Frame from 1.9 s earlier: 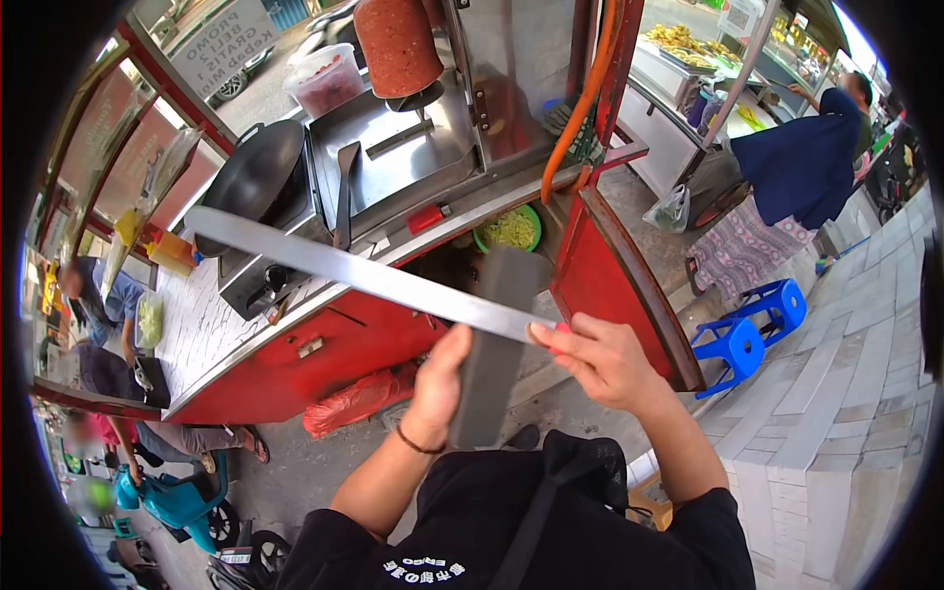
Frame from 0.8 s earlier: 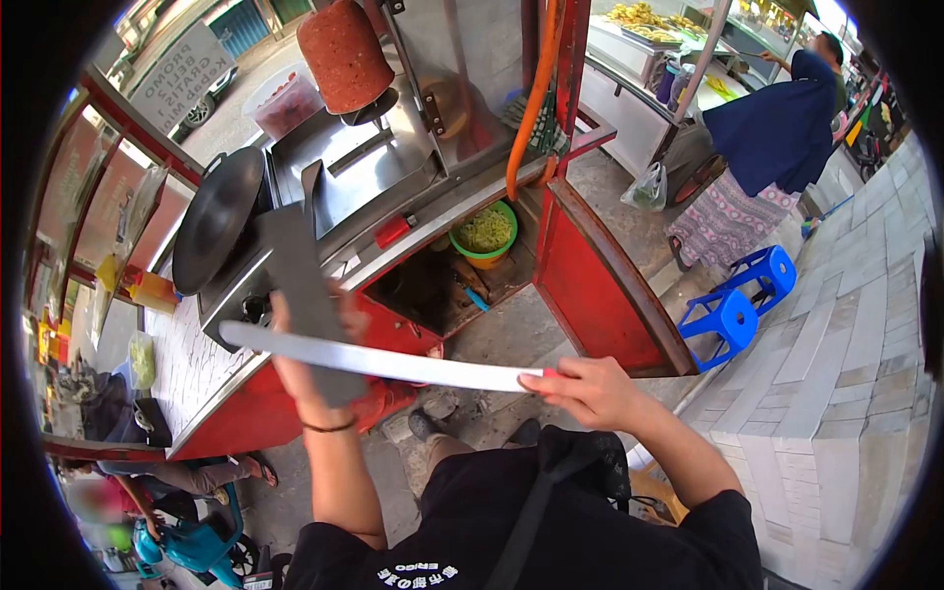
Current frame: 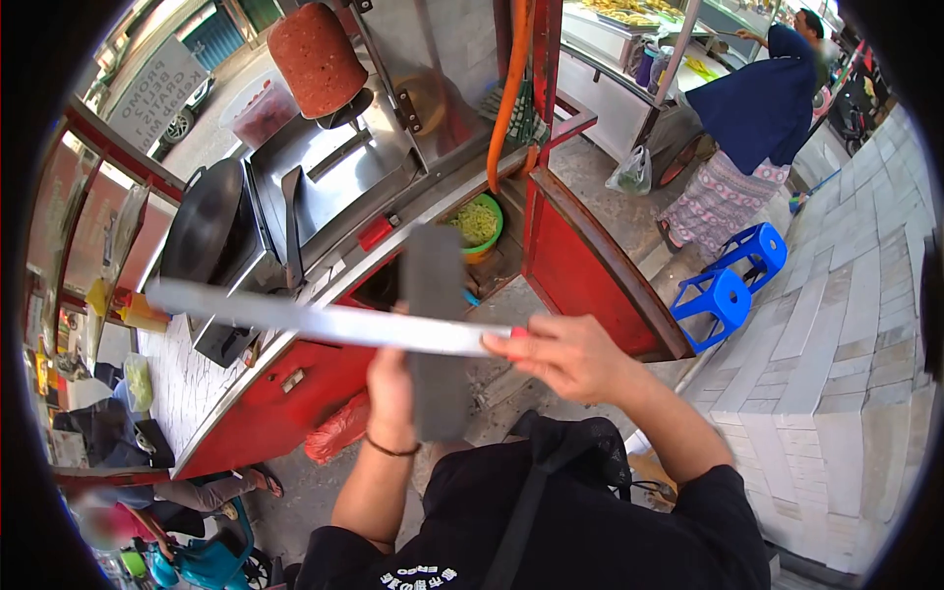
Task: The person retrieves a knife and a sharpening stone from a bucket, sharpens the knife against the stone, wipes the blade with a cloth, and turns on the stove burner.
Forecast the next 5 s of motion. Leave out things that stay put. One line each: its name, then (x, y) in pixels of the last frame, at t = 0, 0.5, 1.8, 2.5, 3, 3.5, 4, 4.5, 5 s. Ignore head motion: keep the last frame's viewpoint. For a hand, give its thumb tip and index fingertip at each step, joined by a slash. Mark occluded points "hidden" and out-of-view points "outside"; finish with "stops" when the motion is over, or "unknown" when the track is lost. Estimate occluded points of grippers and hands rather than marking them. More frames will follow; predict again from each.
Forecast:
long knife with red handle: (342, 324) (368, 374) (384, 377) (363, 399) (372, 464) (307, 437) (349, 482) (336, 450) (349, 449)
gray rectangular sharpening stone: (435, 333) (349, 307) (287, 333) (272, 404) (220, 454) (247, 476) (221, 478) (233, 466) (230, 465)
left hand: (376, 314)/(410, 306) (315, 294)/(361, 283) (255, 326)/(296, 309) (235, 401)/(260, 376) (198, 449)/(210, 435) (220, 465)/(234, 457) (203, 471)/(210, 464) (213, 462)/(222, 445) (209, 459)/(221, 443)
right hand: (521, 361)/(489, 337) (529, 388)/(498, 366) (543, 394)/(513, 376) (521, 414)/(485, 401) (508, 477)/(469, 468) (428, 481)/(395, 465) (454, 504)/(420, 496) (448, 469)/(411, 461) (471, 449)/(432, 445)

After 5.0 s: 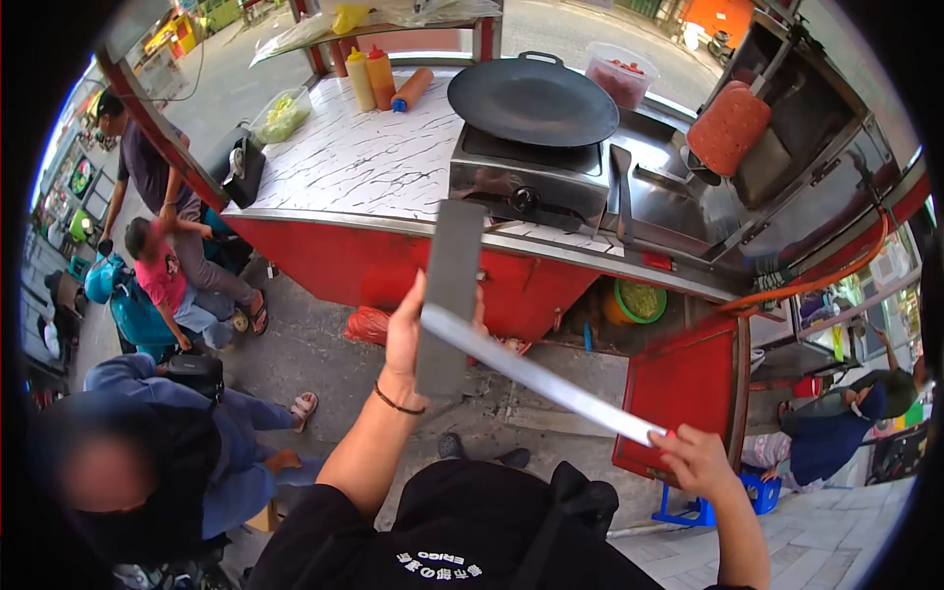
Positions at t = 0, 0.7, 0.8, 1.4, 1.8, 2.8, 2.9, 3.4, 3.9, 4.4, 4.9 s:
long knife with red handle: (546, 383) (586, 388) (588, 401) (588, 366) (590, 391) (616, 342) (595, 390) (590, 432) (637, 380) (620, 400) (596, 433)
gray rectangular sharpening stone: (450, 298) (500, 319) (491, 316) (531, 349) (533, 364) (596, 372) (567, 358) (529, 342) (612, 388) (618, 375) (569, 332)
left hand: (421, 267)/(475, 274) (466, 294)/(521, 295) (454, 287)/(512, 287) (483, 326)/(523, 315) (495, 346)/(541, 339) (564, 344)/(607, 347) (530, 330)/(578, 331) (490, 316)/(555, 317) (589, 359)/(632, 356) (604, 354)/(639, 353) (552, 312)/(599, 318)
right hand: (664, 453)/(652, 433) (697, 437)/(688, 420) (706, 438)/(696, 421) (686, 427)/(675, 410) (679, 444)/(670, 429) (702, 427)/(701, 405) (690, 451)/(686, 433) (694, 471)/(687, 455) (714, 456)/(717, 435) (704, 473)/(703, 454) (690, 474)/(686, 456)

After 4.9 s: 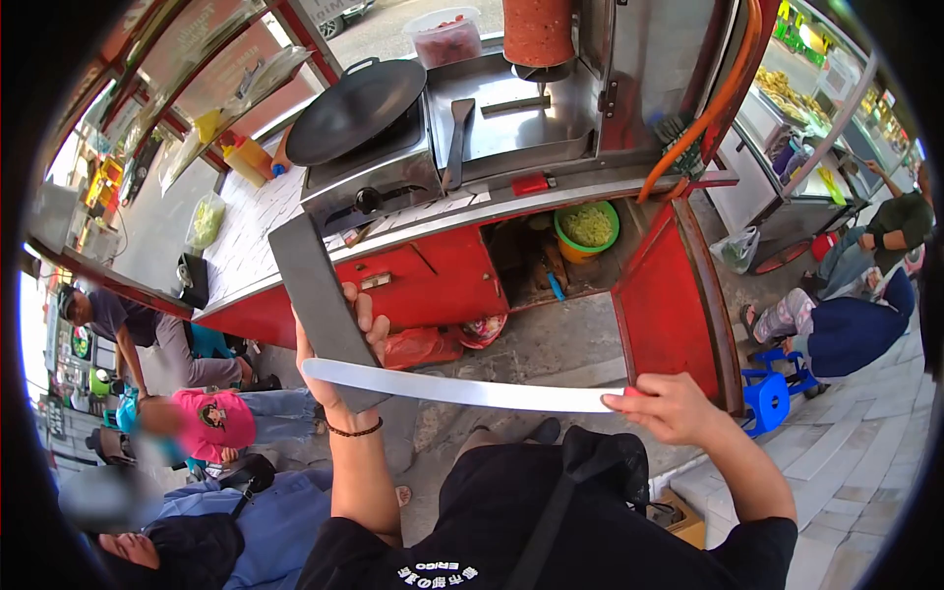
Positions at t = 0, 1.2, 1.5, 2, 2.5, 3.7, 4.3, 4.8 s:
long knife with red handle: (472, 392) (423, 356) (391, 276) (419, 334) (432, 348) (369, 315) (399, 185) (392, 229)
gray rectangular sharpening stone: (326, 311) (376, 307) (510, 346) (423, 302) (378, 292) (339, 260) (493, 344) (487, 301)
left hand: (306, 301)/(349, 288) (332, 289)/(390, 277) (464, 318)/(495, 315) (375, 285)/(418, 273) (335, 277)/(392, 270) (315, 238)/(349, 242) (466, 299)/(505, 292) (442, 267)/(476, 252)
right hand: (629, 409)/(606, 390) (585, 398)/(562, 374) (582, 359)/(562, 326) (584, 392)/(564, 365) (584, 394)/(563, 370) (488, 410)/(470, 378) (552, 337)/(538, 289) (556, 341)/(536, 303)

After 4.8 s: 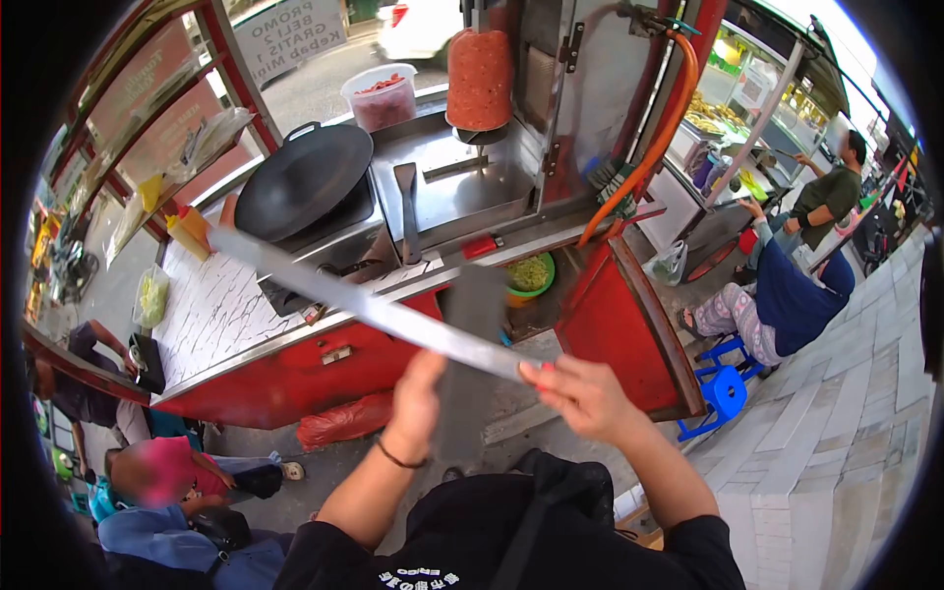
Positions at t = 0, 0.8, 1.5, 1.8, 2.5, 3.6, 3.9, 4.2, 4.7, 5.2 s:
long knife with red handle: (376, 311) (400, 277) (483, 316) (479, 355) (469, 277) (465, 367) (483, 270) (502, 298) (511, 251) (477, 252)
gray rectangular sharpening stone: (469, 366) (493, 370) (427, 299) (417, 284) (533, 355) (438, 296) (556, 356) (484, 320) (552, 357) (559, 357)
left hand: (425, 342)/(450, 321) (444, 336)/(470, 334) (399, 283)/(440, 278) (391, 275)/(432, 263) (500, 320)/(533, 333) (412, 280)/(455, 275) (525, 328)/(553, 334) (456, 297)/(496, 298) (520, 328)/(541, 330) (527, 328)/(540, 322)
right hand: (541, 392)/(522, 363) (552, 358)/(535, 326) (599, 371)/(586, 345) (598, 397)/(582, 373) (593, 353)/(578, 324) (597, 405)/(578, 383) (608, 352)/(597, 321) (612, 361)/(598, 334) (619, 337)/(609, 305) (617, 343)/(605, 313)

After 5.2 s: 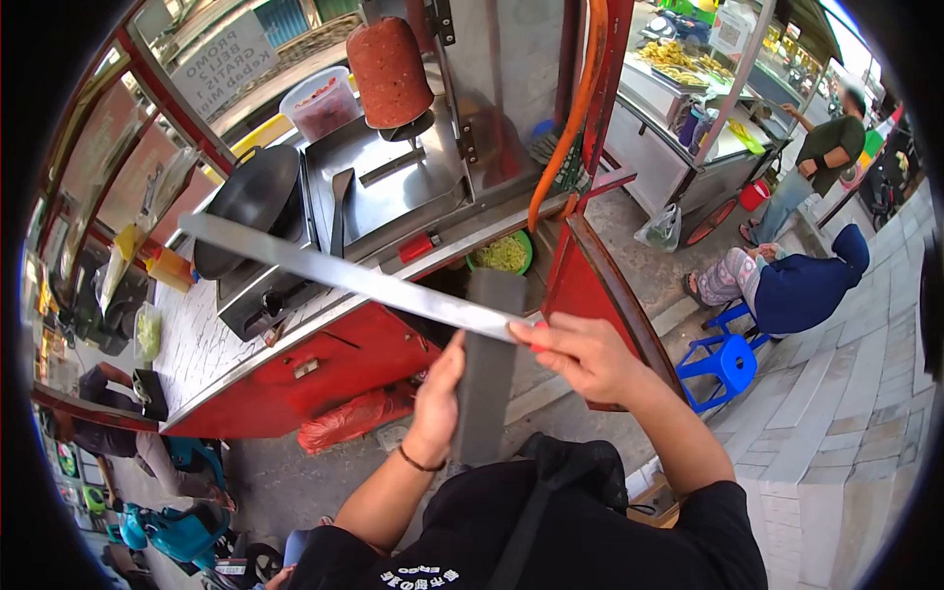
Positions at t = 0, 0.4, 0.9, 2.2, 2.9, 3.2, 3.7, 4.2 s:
long knife with red handle: (354, 279) (373, 280) (400, 305) (470, 386) (474, 386) (476, 329) (457, 377) (431, 316)
gray rectangular sharpening stone: (488, 369) (477, 368) (460, 353) (308, 300) (323, 305) (382, 312) (353, 297) (406, 325)
left hand: (444, 342)/(468, 330) (423, 339)/(455, 326) (410, 329)/(447, 329) (278, 293)/(319, 272) (286, 299)/(336, 279) (339, 298)/(393, 282) (323, 281)/(373, 272) (375, 307)/(413, 298)
right hand: (538, 359)/(513, 328) (545, 350)/(519, 319) (567, 367)/(545, 338) (626, 398)/(603, 382) (627, 410)/(606, 394) (632, 379)/(613, 359) (611, 399)/(587, 381) (587, 362)/(561, 336)

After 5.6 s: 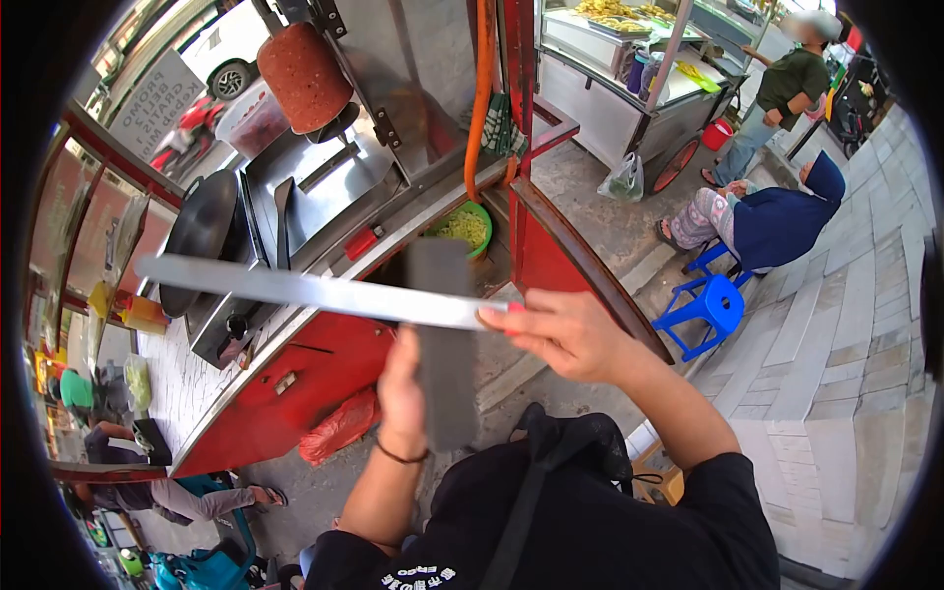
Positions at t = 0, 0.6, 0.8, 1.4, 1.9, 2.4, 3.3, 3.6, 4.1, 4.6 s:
long knife with red handle: (332, 295) (323, 331) (367, 351) (361, 298) (365, 296) (374, 296) (358, 268) (327, 260) (323, 232) (346, 209)
gray rectangular sharpening stone: (444, 345) (280, 302) (281, 302) (317, 319) (332, 318) (333, 313) (384, 321) (448, 325) (472, 333) (483, 329)
left hand: (390, 324)/(426, 316) (247, 297)/(278, 276) (251, 291)/(285, 273) (272, 310)/(318, 287) (287, 308)/(339, 295) (290, 304)/(338, 282) (333, 302)/(385, 288) (390, 310)/(424, 290) (426, 316)/(449, 303) (438, 305)/(468, 289)
right hand: (517, 339)/(485, 311) (513, 377)/(503, 357) (506, 376)/(532, 375) (500, 338)/(533, 341) (513, 334)/(547, 340) (522, 338)/(555, 342) (520, 318)/(557, 326) (501, 302)/(544, 311) (505, 294)/(546, 303) (526, 277)/(568, 291)

